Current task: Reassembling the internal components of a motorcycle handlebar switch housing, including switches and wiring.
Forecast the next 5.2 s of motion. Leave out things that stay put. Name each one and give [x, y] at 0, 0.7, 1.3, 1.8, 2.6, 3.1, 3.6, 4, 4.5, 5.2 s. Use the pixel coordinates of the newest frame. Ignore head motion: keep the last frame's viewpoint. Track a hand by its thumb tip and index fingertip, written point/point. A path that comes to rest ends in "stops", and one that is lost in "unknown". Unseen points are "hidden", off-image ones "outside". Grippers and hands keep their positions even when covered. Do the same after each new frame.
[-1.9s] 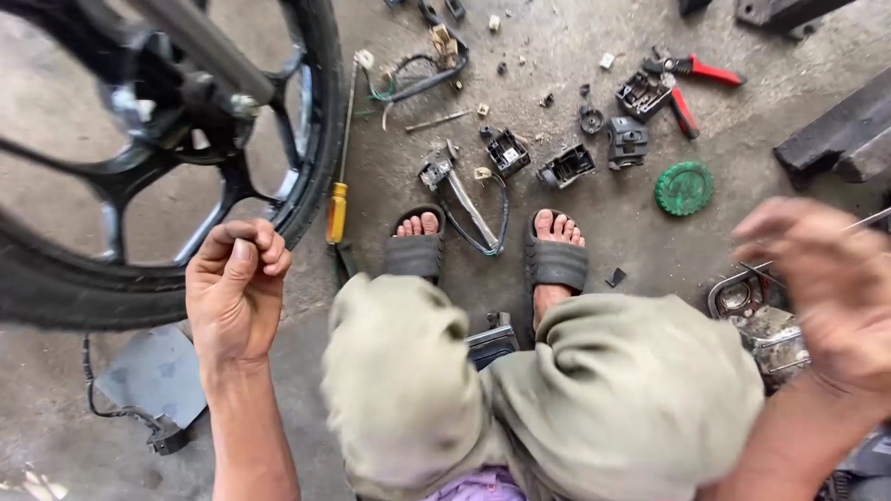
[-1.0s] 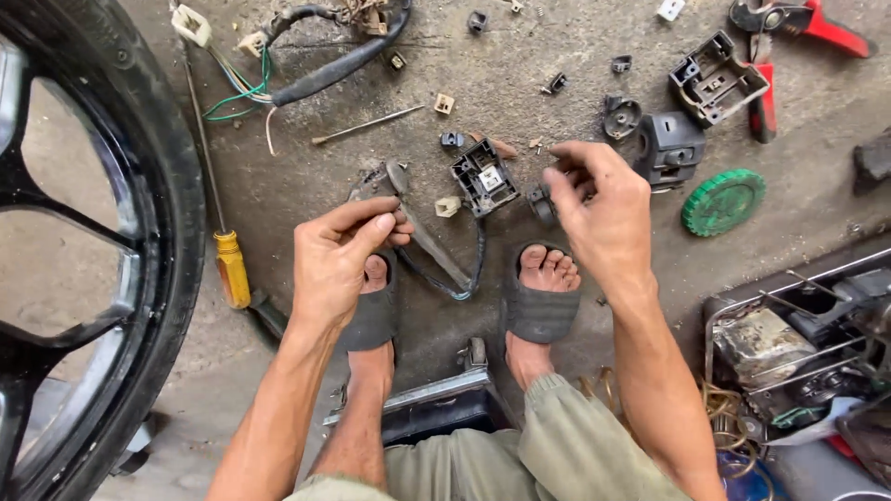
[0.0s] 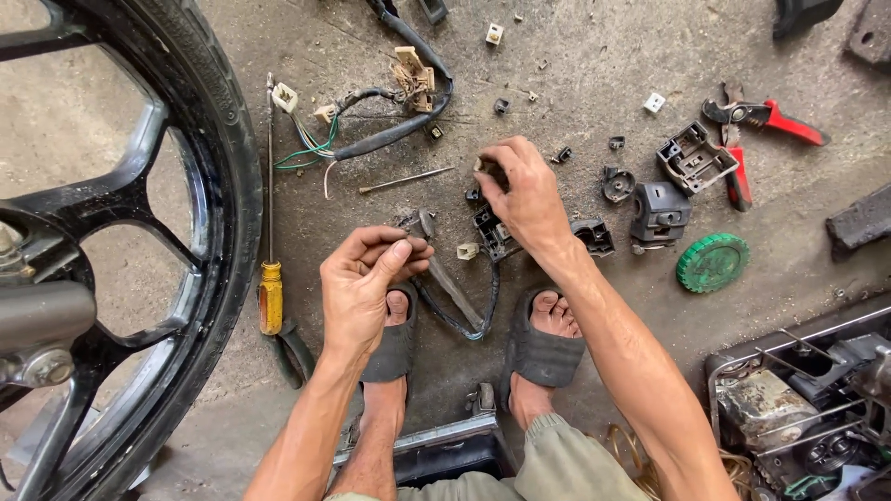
small white plastic switch slider: [494, 33] [493, 37] [514, 305] [510, 334] [497, 331] [493, 321] [486, 324] [481, 313] [485, 302] [520, 289]
left hand: [405, 244]/[403, 234] [403, 253]/[404, 249] [510, 325]/[510, 315] [521, 355]/[513, 312] [499, 340]/[502, 320] [489, 334]/[494, 311] [486, 333]/[490, 315] [483, 324]/[482, 306] [488, 314]/[488, 299] [406, 257]/[413, 251]
right hand: [480, 173]/[482, 157] [487, 47]/[494, 26] [535, 304]/[521, 292] [529, 339]/[524, 323] [513, 331]/[503, 312] [514, 319]/[501, 306] [508, 323]/[500, 312] [502, 315]/[490, 302] [503, 305]/[493, 293] [532, 293]/[522, 286]

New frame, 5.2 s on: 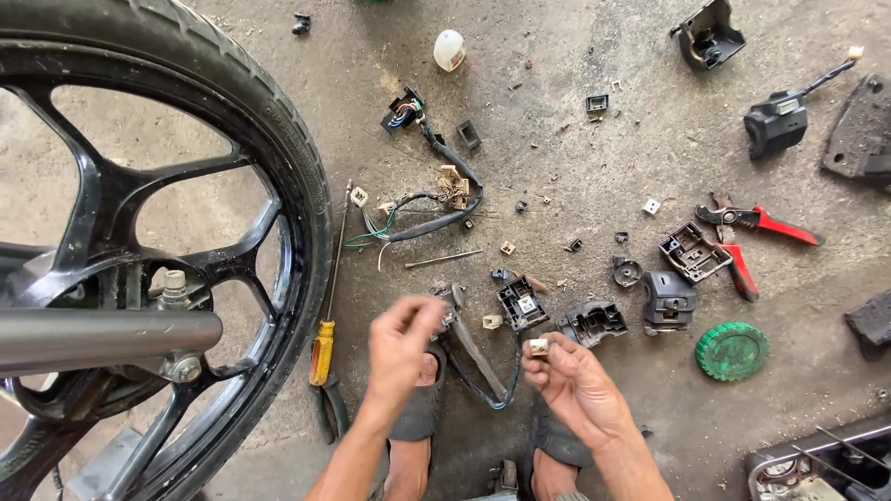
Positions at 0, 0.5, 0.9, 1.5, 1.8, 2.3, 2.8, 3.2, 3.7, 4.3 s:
small white plastic switch slider: [537, 347] [584, 326] [594, 313] [593, 325] [595, 317] [588, 304] [599, 315] [606, 311] [606, 305] [604, 303]
thin metal rod: [443, 259] [398, 109] outside outside outside [532, 329] [547, 333] [572, 339] stops
left hand: [440, 308]/[446, 306] [426, 274]/[421, 274] outside outside outside [475, 354]/[479, 329] [512, 356]/[517, 338] [547, 377]/[558, 363] [536, 390]/[561, 366] [525, 378]/[541, 362]
right hand: [548, 351]/[540, 345] [598, 328]/[584, 326] [608, 317]/[591, 312] [604, 330]/[593, 323] [609, 325]/[594, 314] [608, 312]/[587, 300] [624, 322]/[580, 296] [633, 323]/[580, 285] [630, 315]/[581, 283] [624, 316]/[587, 291]

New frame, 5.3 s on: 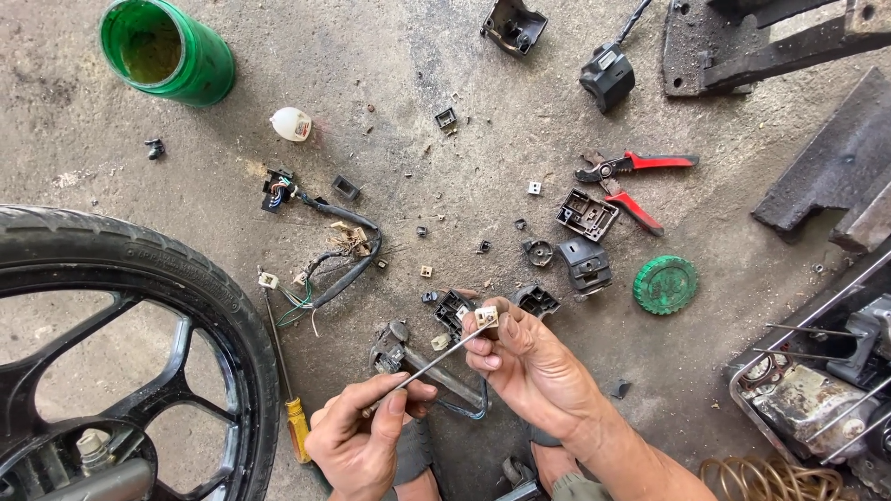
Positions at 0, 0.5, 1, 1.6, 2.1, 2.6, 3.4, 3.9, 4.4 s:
small white plastic switch slider: [486, 317] [486, 321] [505, 304] [538, 302] [494, 306] [486, 317] stops
thin metal rod: [429, 366] [423, 364] hidden hidden [318, 253] [412, 345] [430, 358] [428, 361] [422, 353]
left hand: [400, 392]/[404, 378] [395, 392]/[397, 376] [263, 293]/[266, 287] [113, 46]/[133, 73] [261, 285]/[274, 293] [380, 362]/[384, 355] [401, 374]/[395, 378] [400, 385]/[389, 383] [393, 379]/[381, 380]
right hand: [500, 324]/[487, 311] [503, 321]/[488, 312] [523, 298]/[508, 312] [553, 297]/[538, 306] [509, 308]/[496, 310] [501, 321]/[488, 309] [510, 320]/[495, 315] stops

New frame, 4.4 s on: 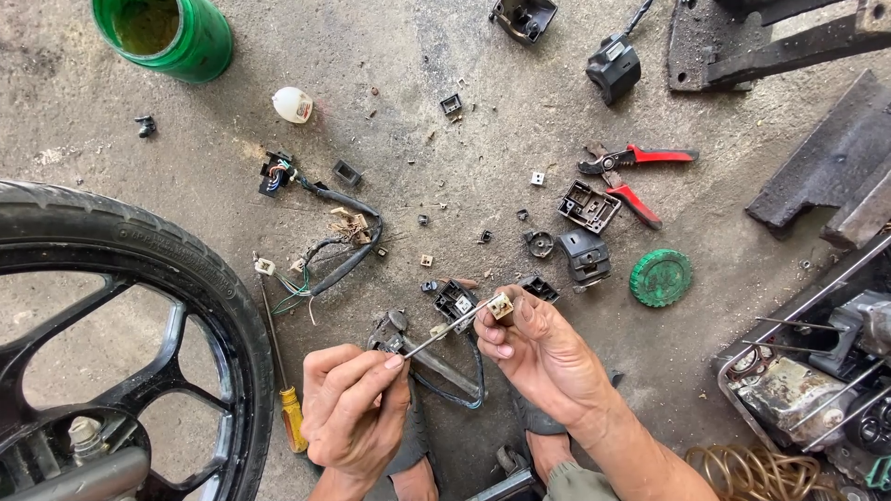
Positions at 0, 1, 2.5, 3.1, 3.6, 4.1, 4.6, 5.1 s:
small white plastic switch slider: [500, 305] [501, 304] [504, 290] [499, 302] [497, 302] [495, 321] [479, 321] [462, 323]
thin metal rod: [434, 337] [450, 340] [485, 343] [256, 239] [268, 233] stops
black switch housing half with white insert: [455, 302] [455, 302] [455, 302] [455, 302] [455, 302] [473, 329] [481, 342] [470, 350]
left hand: [404, 363]/[393, 363] [413, 357]/[401, 359] [445, 387]/[438, 378] [263, 271]/[262, 274] [480, 345]/[431, 295] [492, 366]/[449, 306] [503, 389]/[461, 320] [491, 393]/[452, 324]
right hand: [519, 307]/[502, 300] [520, 306]/[503, 301] [521, 294]/[505, 295] [505, 303]/[508, 298] [505, 305]/[503, 301] [492, 332]/[503, 323] [477, 328]/[482, 321] [470, 330]/[465, 329]

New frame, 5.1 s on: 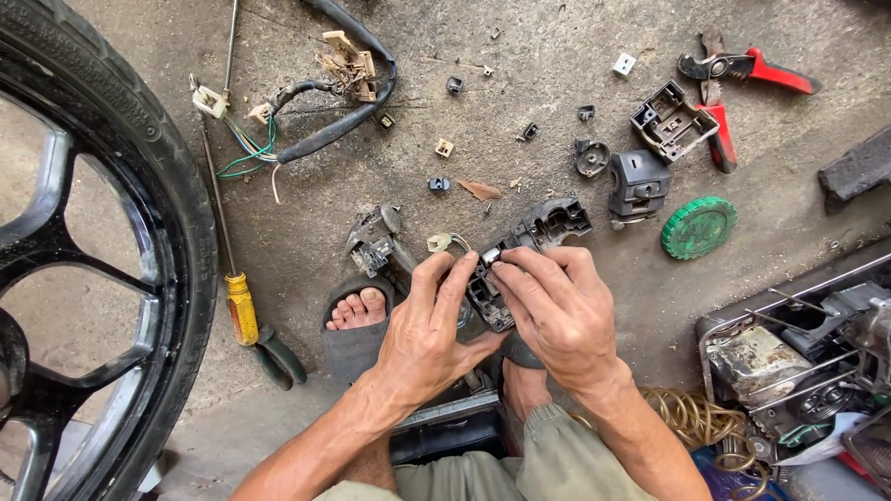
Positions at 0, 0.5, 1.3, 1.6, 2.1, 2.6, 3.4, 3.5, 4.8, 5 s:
small white plastic switch slider: [491, 257] [493, 272] hidden hidden hidden [501, 295] [476, 290] [474, 291] [384, 270] hidden
black switch housing half with white insert: [494, 292] [492, 304] [505, 335] [509, 354] [511, 349] [501, 327] [468, 309] [466, 310] [378, 293] [377, 307]
left hand: [497, 338]/[474, 254] [505, 349]/[468, 265] [494, 376]/[476, 312] [490, 387]/[482, 349] [500, 386]/[488, 335] [500, 361]/[473, 289] [475, 301]/[473, 261] [476, 299]/[473, 264] [388, 279]/[379, 253] [379, 294]/[383, 261]
right hand: [501, 268]/[495, 266] [503, 290]/[496, 268] [526, 334]/[513, 310] [544, 378]/[529, 347] [530, 345]/[534, 333] [509, 310]/[531, 291] [503, 319]/[499, 265] [501, 321]/[499, 267] [454, 120]/[470, 63] [447, 112]/[449, 92]

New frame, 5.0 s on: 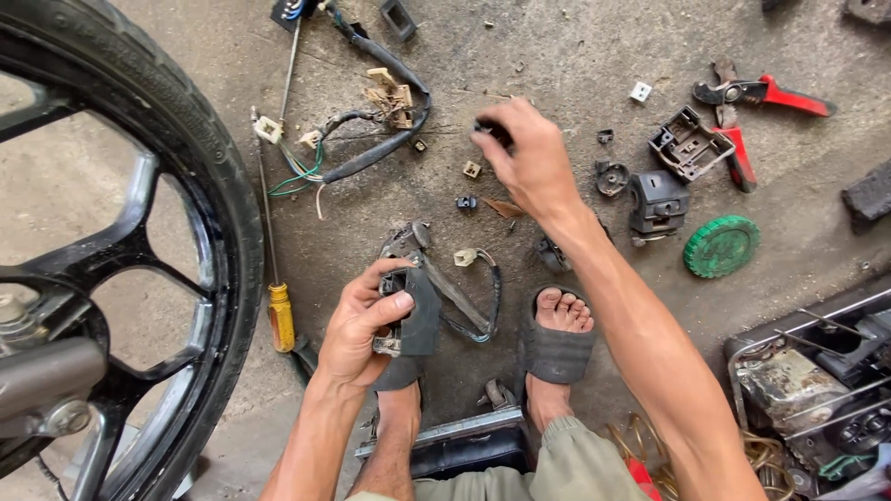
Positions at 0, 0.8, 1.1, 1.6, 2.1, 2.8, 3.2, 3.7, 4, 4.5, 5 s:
small white plastic switch slider: hidden hidden hidden hidden hidden [469, 367] [473, 374] [480, 384] [483, 383] [491, 395] [486, 398]
black switch housing half with white insert: [408, 312] [358, 416] [370, 418] [375, 430] [423, 402] [491, 382] [498, 395] [509, 401] [506, 406] [530, 417] [510, 424]
small black switch button: [483, 127] [416, 411] [407, 414] [399, 429] hidden hidden hidden hidden hidden hidden hidden
left hand: [410, 299]/[413, 271] [361, 385]/[389, 375] [387, 386]/[403, 376] [404, 408]/[410, 392] [428, 385]/[438, 344] [457, 375]/[458, 349] [461, 382]/[464, 353] [467, 392]/[467, 364] [470, 393]/[467, 364] [483, 401]/[470, 381] [477, 409]/[471, 375]
right hand: [475, 136]/[477, 119] [433, 429]/[423, 391] [425, 425]/[421, 396] [409, 446]/[405, 416] [466, 391]/[458, 364] [524, 356]/[519, 333] [533, 361]/[525, 341] [540, 372]/[547, 352] [532, 370]/[543, 353] [567, 373]/[575, 358] [534, 380]/[551, 372]

